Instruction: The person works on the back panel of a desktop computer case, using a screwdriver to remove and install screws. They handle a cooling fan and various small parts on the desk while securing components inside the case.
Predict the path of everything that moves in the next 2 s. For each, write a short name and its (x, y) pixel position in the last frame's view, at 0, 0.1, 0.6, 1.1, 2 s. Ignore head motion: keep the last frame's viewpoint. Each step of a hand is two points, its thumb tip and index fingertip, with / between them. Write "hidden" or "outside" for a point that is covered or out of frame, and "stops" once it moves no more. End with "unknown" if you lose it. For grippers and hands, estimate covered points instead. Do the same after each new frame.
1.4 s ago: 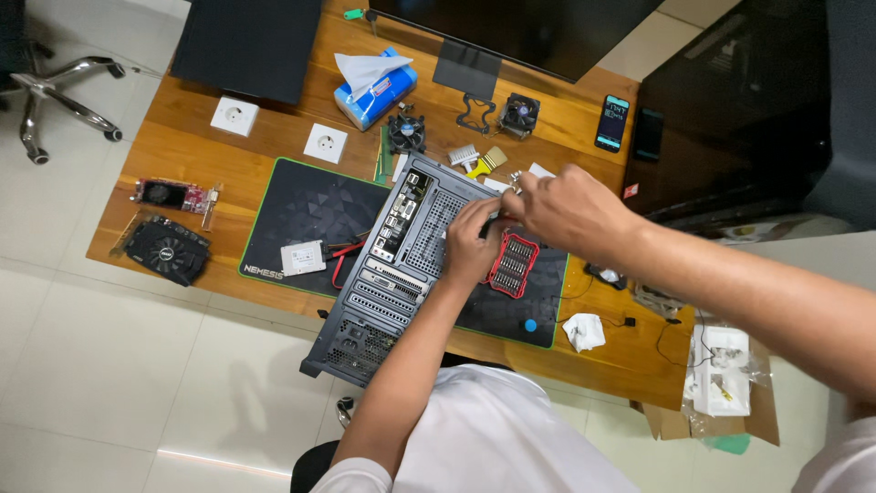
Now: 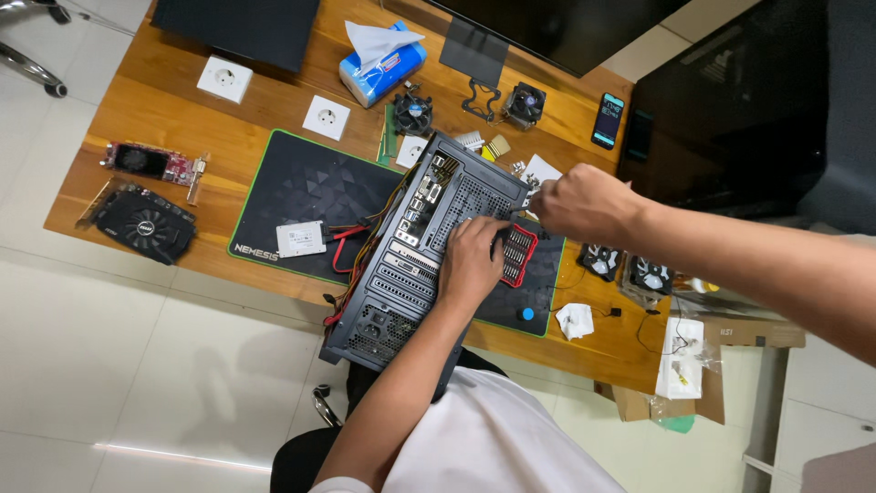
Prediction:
red-handled screwdriver: (528, 207) (532, 206) (531, 202) (543, 195) (529, 194)
right hand: (562, 211)/(567, 207) (566, 204)/(575, 211) (569, 205)/(563, 202) (543, 208)/(554, 193) (569, 197)/(562, 190)

